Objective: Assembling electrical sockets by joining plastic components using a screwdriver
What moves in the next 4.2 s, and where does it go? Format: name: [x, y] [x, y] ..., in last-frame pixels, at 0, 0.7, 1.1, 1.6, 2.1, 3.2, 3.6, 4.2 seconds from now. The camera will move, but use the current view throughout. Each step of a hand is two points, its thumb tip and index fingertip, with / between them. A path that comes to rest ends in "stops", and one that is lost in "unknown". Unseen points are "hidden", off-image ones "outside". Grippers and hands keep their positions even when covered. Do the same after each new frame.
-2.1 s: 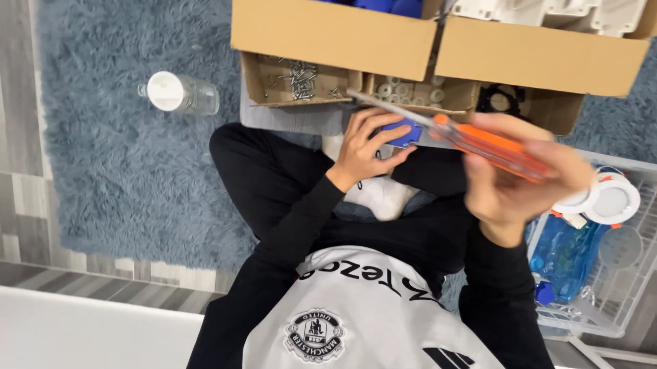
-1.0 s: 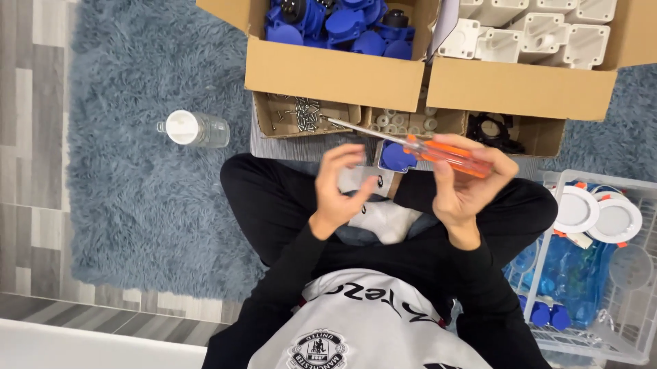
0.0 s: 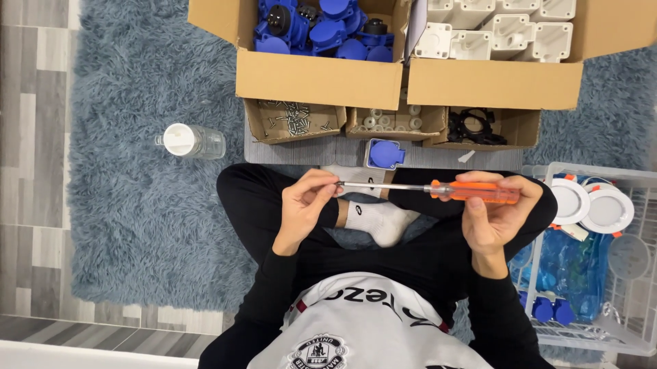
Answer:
orange-handled screwdriver: [443, 190] [441, 209] [384, 196] [330, 169] [339, 150] [375, 162] [380, 164] [382, 168]
small metal screw: [338, 184] [354, 217] hidden hidden hidden hidden hidden hidden
left hand: [334, 189]/[338, 181] [360, 222]/[364, 207] [382, 211]/[383, 179] [344, 180]/[319, 150] [343, 158]/[308, 135] [365, 168]/[393, 147] [391, 179]/[399, 144] [392, 183]/[401, 151]
right hand: [472, 200]/[505, 186] [458, 216]/[487, 190] [376, 207]/[388, 172] [383, 167]/[399, 143] [377, 164]/[396, 147] [376, 171]/[393, 152] stops

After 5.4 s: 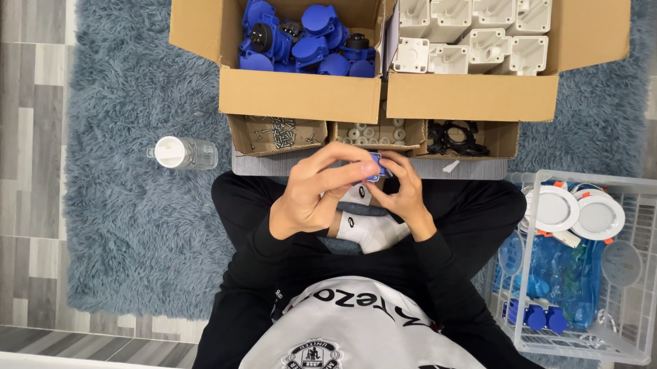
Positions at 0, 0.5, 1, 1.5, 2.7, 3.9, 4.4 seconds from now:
left hand: [348, 180]/[375, 167] [351, 179]/[378, 163] [357, 186]/[380, 161] [366, 192]/[381, 162] [360, 181]/[379, 159] [367, 195]/[379, 166] [366, 183]/[381, 166]

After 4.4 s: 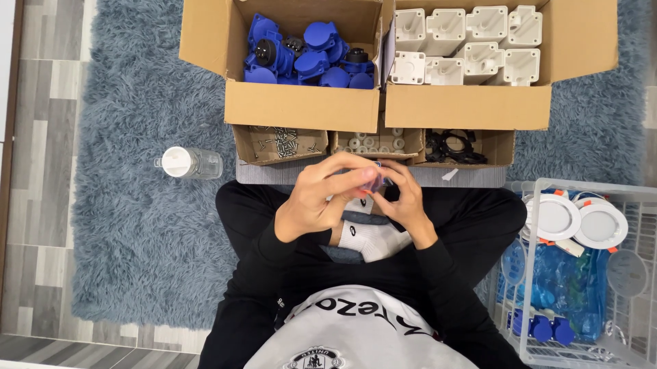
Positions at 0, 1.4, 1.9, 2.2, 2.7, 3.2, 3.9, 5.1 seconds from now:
orange-handled screwdriver: [368, 184] [368, 184] [368, 184] [362, 183] [360, 182] [359, 182] [360, 185] [276, 149]
white socket with blue cover: [378, 176] [378, 174] [378, 176] [375, 175] [374, 172] [374, 170] [375, 173] [367, 168]
left hand: [364, 188]/[378, 171] [370, 194]/[380, 176] [374, 193]/[381, 169] [372, 192]/[382, 167] [376, 191]/[378, 162] [371, 190]/[375, 160] [366, 190]/[376, 171] [295, 149]/[262, 142]

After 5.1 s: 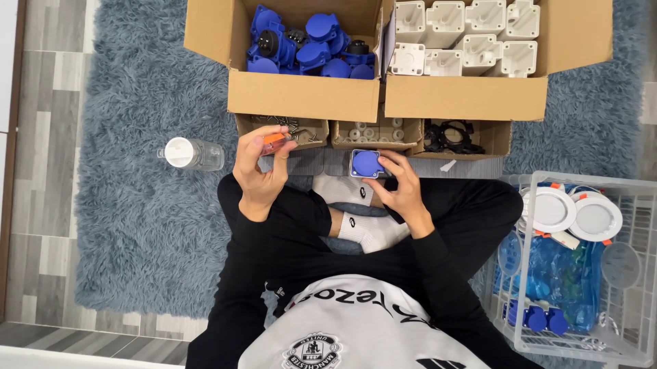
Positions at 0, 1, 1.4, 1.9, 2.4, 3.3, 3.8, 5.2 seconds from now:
orange-handled screwdriver: [277, 140] [229, 173] [257, 205] [260, 217] [275, 229] [268, 252] [287, 254] [253, 203]
white socket with blue cover: [366, 164] [367, 165] [364, 165] [364, 165] [364, 165] [364, 165] [364, 165] [369, 178]
small metal screw: hidden [302, 130] [349, 178] [349, 193] [343, 228] hidden hidden [310, 206]
left hand: [296, 142]/[263, 132] [238, 177]/[154, 200] [260, 217]/[173, 219] [266, 222]/[187, 215] [287, 231]/[218, 212] [279, 248]/[206, 237] [297, 252]/[229, 238] [265, 207]/[197, 184]
right hand: [364, 177]/[379, 157] [366, 179]/[381, 158] [359, 185]/[355, 164] [359, 190]/[357, 182] [346, 221]/[347, 214] [346, 178]/[373, 181] [343, 223]/[366, 216] [350, 190]/[357, 189]

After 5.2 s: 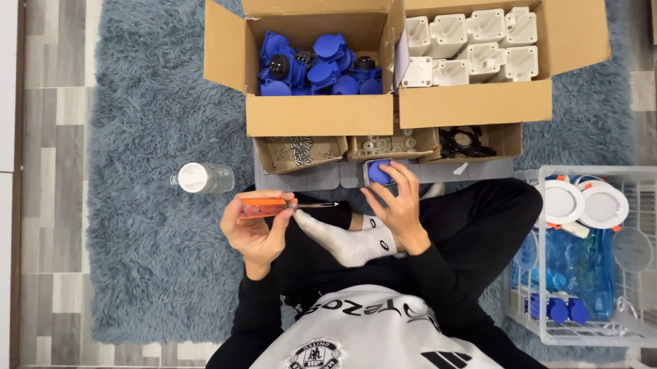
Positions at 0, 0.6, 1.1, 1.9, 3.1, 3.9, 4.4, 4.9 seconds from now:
orange-handled screwdriver: [282, 206] [300, 201] [326, 176] [363, 170] [362, 169] [373, 178] [375, 175] [376, 180]
small metal screw: [336, 204] [354, 197] hidden hidden hidden hidden hidden hidden
left hand: [291, 208]/[231, 192] [311, 201]/[254, 188] [345, 177]/[307, 167] [360, 171]/[373, 141] [370, 173]/[366, 143] [373, 181]/[385, 150] [377, 182]/[384, 151] [376, 187]/[389, 157]

